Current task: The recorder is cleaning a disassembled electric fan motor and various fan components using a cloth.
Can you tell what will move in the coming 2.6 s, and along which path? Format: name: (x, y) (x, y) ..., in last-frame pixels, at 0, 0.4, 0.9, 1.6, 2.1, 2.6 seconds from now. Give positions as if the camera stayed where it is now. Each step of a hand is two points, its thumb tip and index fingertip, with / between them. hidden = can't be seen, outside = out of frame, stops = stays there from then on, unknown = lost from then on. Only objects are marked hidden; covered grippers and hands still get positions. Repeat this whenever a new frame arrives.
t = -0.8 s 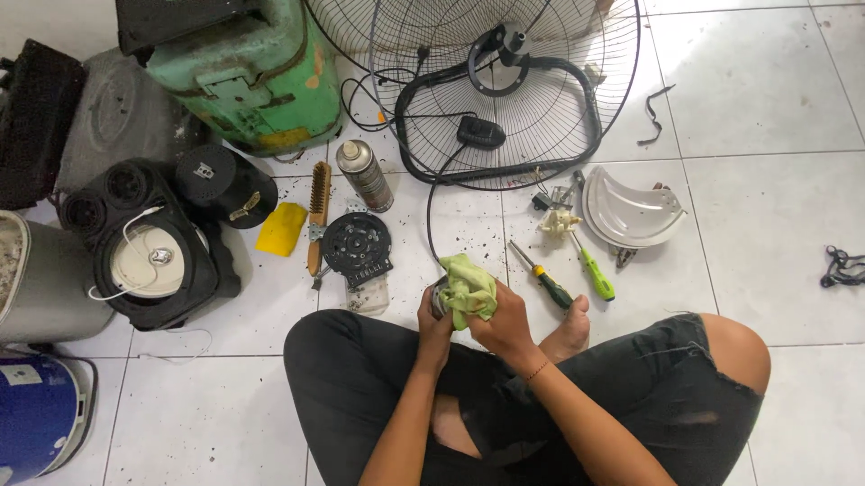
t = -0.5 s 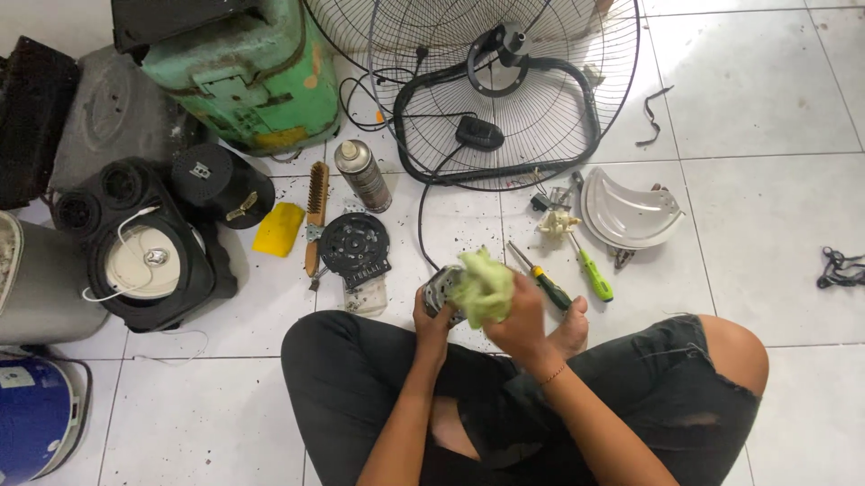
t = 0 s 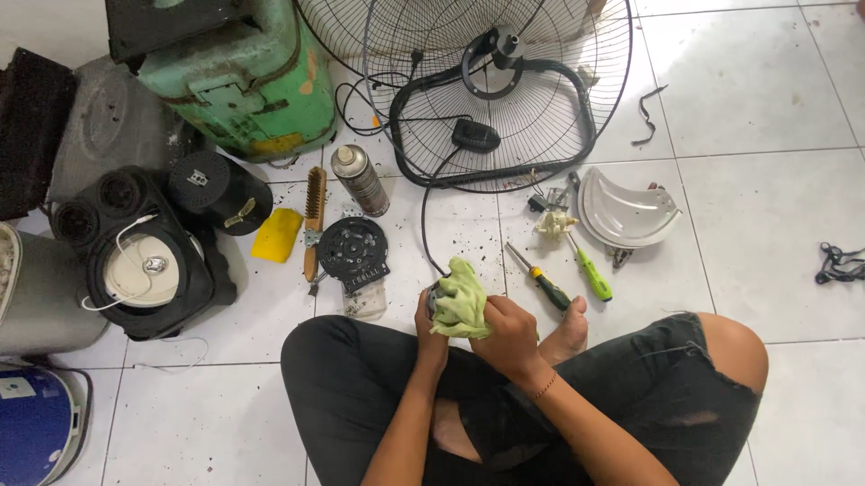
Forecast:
light green cloth: (459, 300) (463, 296) (515, 288) (451, 280) (473, 280) (478, 269)
left hand: (458, 305)/(439, 284) (457, 309)/(439, 284) (444, 297)/(425, 281) (415, 296)/(433, 286) (432, 296)/(435, 283) (462, 310)/(444, 277)
right hand: (465, 315)/(477, 315) (462, 315)/(478, 309) (506, 286)/(524, 282) (447, 304)/(463, 301) (468, 300)/(481, 301) (481, 275)/(484, 284)

